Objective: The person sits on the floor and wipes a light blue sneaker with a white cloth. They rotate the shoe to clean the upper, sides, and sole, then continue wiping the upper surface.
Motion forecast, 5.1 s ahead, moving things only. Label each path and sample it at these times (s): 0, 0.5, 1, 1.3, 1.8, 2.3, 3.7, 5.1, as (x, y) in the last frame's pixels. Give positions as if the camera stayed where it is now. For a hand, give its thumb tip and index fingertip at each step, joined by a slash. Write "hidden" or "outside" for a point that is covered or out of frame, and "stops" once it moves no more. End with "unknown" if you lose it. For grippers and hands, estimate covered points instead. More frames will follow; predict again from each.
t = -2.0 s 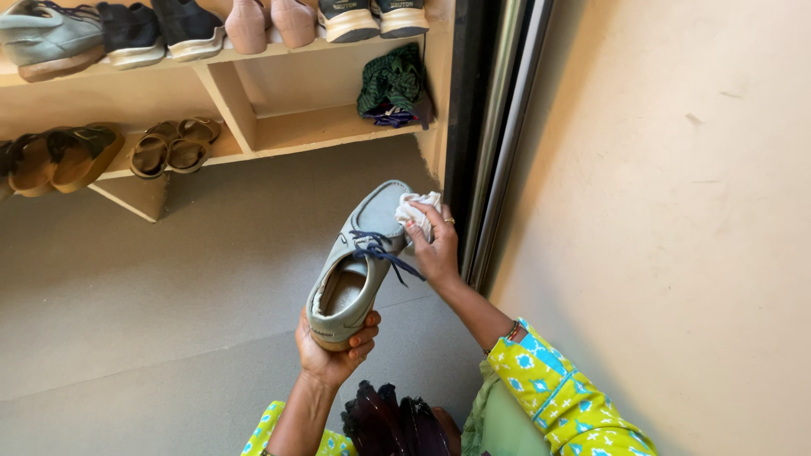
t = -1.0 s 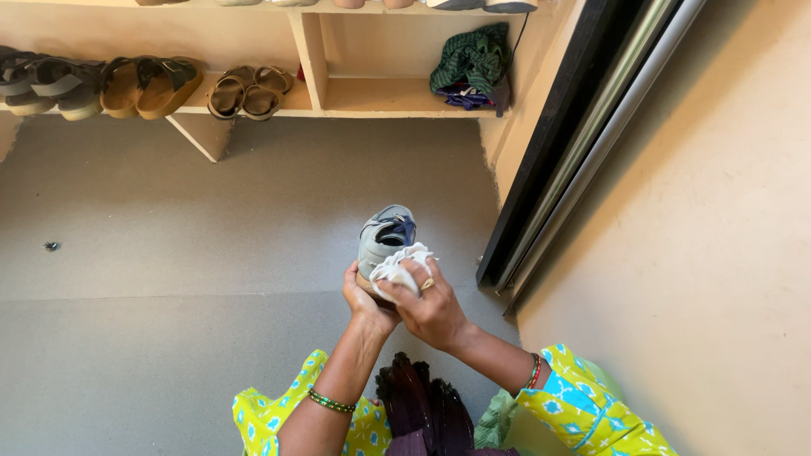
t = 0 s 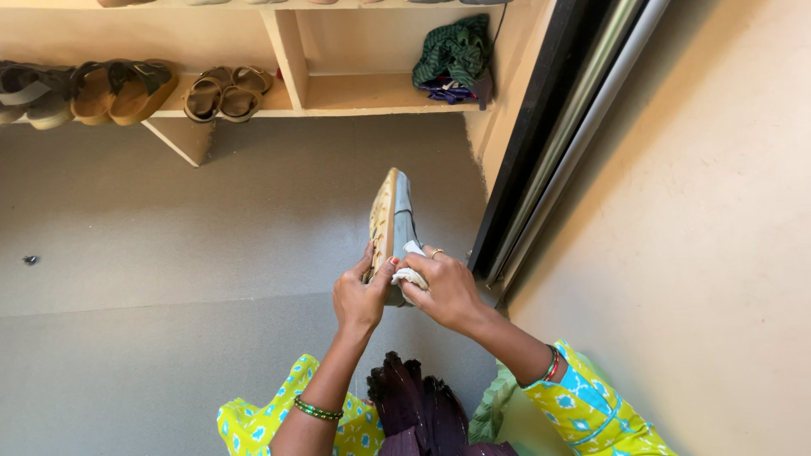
light blue sneaker with navy laces: (394, 231) (417, 259) (421, 264) (426, 265) (420, 260) (427, 270) (420, 265) (382, 244)
white cloth: (409, 266) (448, 230) (491, 190) (486, 186) (454, 206) (472, 194) (446, 223) (410, 256)
left hand: (394, 261)/(369, 246) (400, 287)/(391, 262) (390, 289)/(394, 277) (395, 293)/(398, 280) (404, 293)/(394, 261) (403, 298)/(400, 262) (391, 294)/(393, 271) (354, 267)/(381, 254)
right hand: (405, 283)/(404, 269) (441, 227)/(441, 218) (495, 183)/(506, 162) (492, 186)/(501, 168) (439, 221)/(440, 206) (462, 206)/(463, 188) (435, 237)/(437, 217) (395, 266)/(405, 251)

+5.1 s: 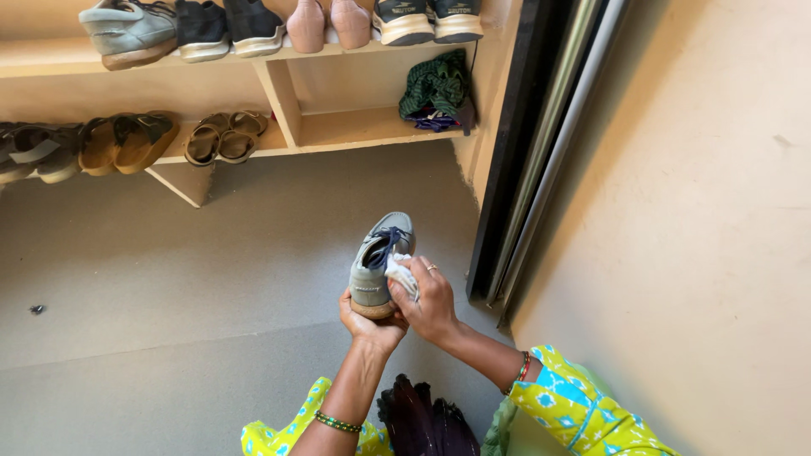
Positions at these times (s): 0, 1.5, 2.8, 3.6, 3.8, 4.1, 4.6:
light blue sneaker with navy laces: (378, 263) (399, 282) (399, 283) (394, 269) (391, 267) (368, 256) (402, 275)
white cloth: (402, 274) (465, 216) (442, 220) (429, 237) (412, 257) (386, 299) (421, 248)
left hand: (351, 287)/(377, 274) (350, 306)/(388, 309) (385, 320)/(375, 285) (385, 308)/(370, 273) (389, 300)/(368, 268) (362, 280)/(344, 267) (388, 303)/(380, 279)
right hand: (388, 284)/(398, 269) (465, 208)/(469, 196) (439, 230)/(436, 204) (432, 247)/(425, 215) (402, 270)/(398, 250) (384, 314)/(373, 292) (414, 257)/(405, 243)

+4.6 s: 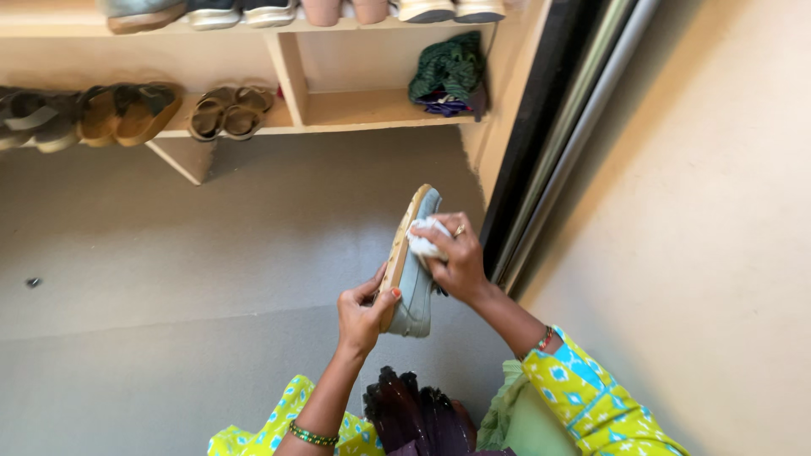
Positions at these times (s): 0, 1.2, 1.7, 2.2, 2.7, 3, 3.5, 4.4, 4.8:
light blue sneaker with navy laces: (408, 263) (417, 276) (404, 233) (393, 241) (411, 244) (385, 247) (396, 252) (384, 238) (421, 250)
white cloth: (430, 237) (490, 203) (459, 215) (427, 241) (452, 226) (421, 239) (438, 226) (445, 231) (413, 262)
left hand: (394, 291)/(384, 267) (361, 308)/(386, 305) (360, 271)/(407, 272) (364, 267)/(403, 256) (376, 265)/(420, 260) (363, 263)/(398, 252) (379, 259)/(406, 264) (373, 251)/(380, 257) (409, 288)/(395, 259)
right hand: (422, 246)/(414, 230) (487, 185)/(483, 180) (449, 208)/(452, 196) (420, 256)/(412, 233) (443, 227)/(440, 209) (417, 258)/(411, 238) (427, 240)/(432, 213) (449, 252)/(437, 235) (415, 277)/(400, 256)

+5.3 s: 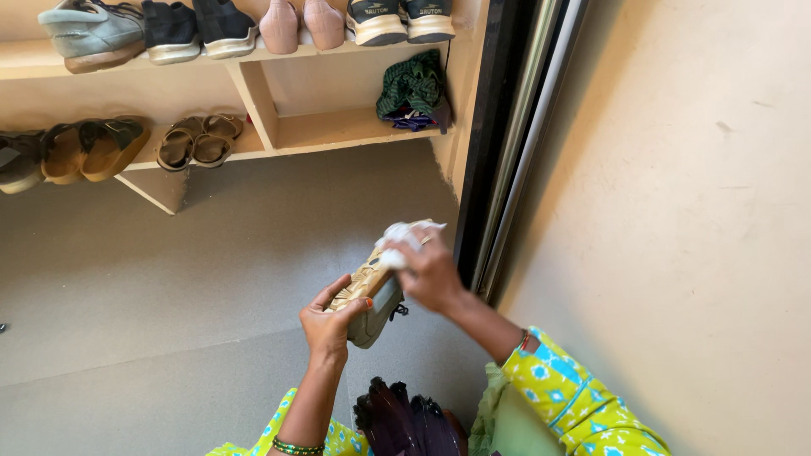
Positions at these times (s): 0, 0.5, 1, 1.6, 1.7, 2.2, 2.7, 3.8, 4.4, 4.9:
light blue sneaker with navy laces: (374, 291) (379, 282) (370, 287) (379, 285) (379, 285) (360, 282) (381, 289) (375, 291) (345, 279) (351, 272)
white cloth: (403, 242) (461, 221) (439, 228) (454, 225) (451, 226) (383, 267) (418, 226) (437, 222) (381, 265) (361, 306)
left hand: (364, 304)/(347, 277) (336, 318)/(321, 268) (323, 334)/(293, 253) (261, 281)/(309, 272) (287, 275)/(318, 273) (334, 264)/(349, 286) (346, 283)/(344, 311) (324, 295)/(309, 323) (314, 276)/(305, 309) (330, 267)/(323, 305)
right hand: (399, 267)/(389, 245) (456, 214)/(452, 202) (438, 232)/(429, 231) (456, 265)/(456, 233) (453, 261)/(450, 231) (381, 276)/(378, 267) (413, 226)/(411, 219) (429, 218)/(431, 213) (373, 267)/(374, 257) (349, 319)/(348, 301)

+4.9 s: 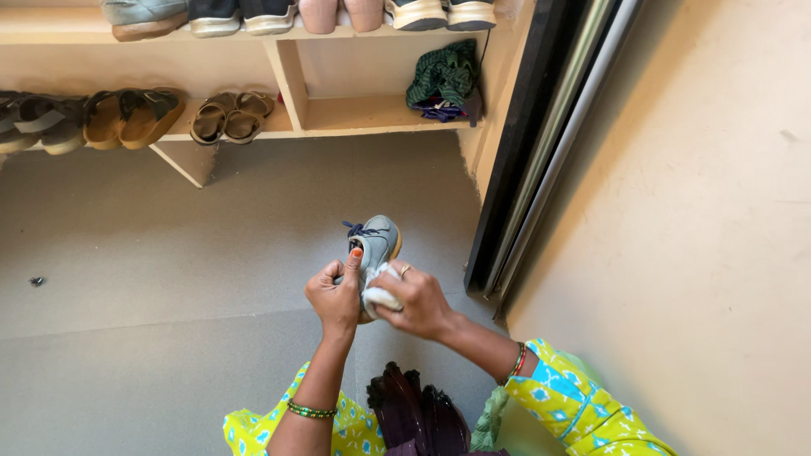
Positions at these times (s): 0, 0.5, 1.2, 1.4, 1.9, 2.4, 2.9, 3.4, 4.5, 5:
light blue sneaker with navy laces: (375, 257) (391, 282) (373, 276) (351, 255) (388, 276) (388, 252) (395, 273) (381, 251) (377, 260) (389, 274)
white cloth: (383, 291) (444, 219) (455, 214) (425, 242) (422, 238) (381, 281) (450, 216) (380, 292) (395, 267) (449, 225)
left hand: (355, 251)/(345, 288) (356, 281)/(332, 303) (310, 267)/(300, 297) (314, 254)/(310, 280) (367, 259)/(351, 288) (361, 254)/(352, 284) (365, 266)/(343, 296) (361, 253)/(348, 286) (355, 256)/(342, 287) (354, 266)/(336, 295)
right hand: (370, 303)/(371, 285) (438, 219)/(443, 208) (450, 221)/(444, 210) (417, 253)/(413, 238) (410, 244)/(416, 220) (380, 301)/(371, 276) (447, 213)/(446, 202) (381, 306)/(372, 296) (388, 275)/(385, 264) (444, 222)/(446, 213)

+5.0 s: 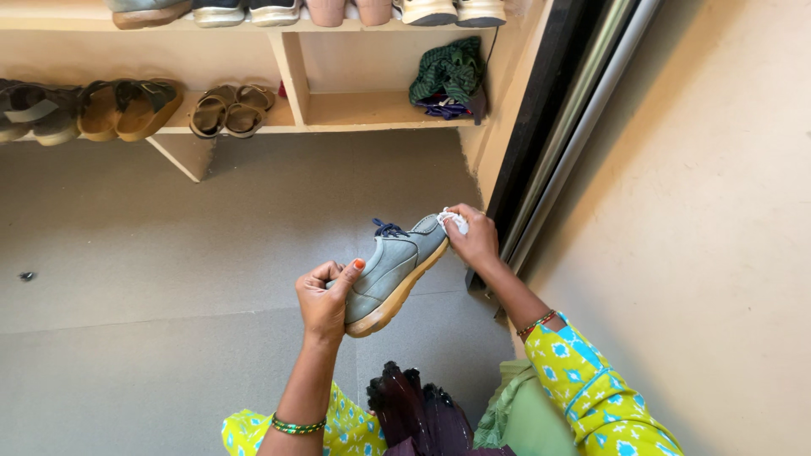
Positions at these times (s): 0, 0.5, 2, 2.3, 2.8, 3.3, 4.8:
light blue sneaker with navy laces: (394, 272) (371, 255) (390, 276) (388, 252) (395, 240) (368, 271) (379, 281)
white cloth: (452, 223) (379, 298) (472, 227) (466, 239) (447, 244) (407, 287) (408, 264)
left hand: (359, 263)/(340, 293) (361, 248)/(347, 284) (331, 274)/(315, 294) (305, 252)/(327, 255) (334, 259)/(349, 260) (345, 256)/(360, 260) (372, 256)/(385, 265)
right hand: (447, 219)/(449, 211) (381, 316)/(376, 305) (460, 211)/(456, 212) (468, 202)/(449, 205) (458, 223)/(445, 225) (412, 257)/(409, 265) (400, 272)/(400, 261)

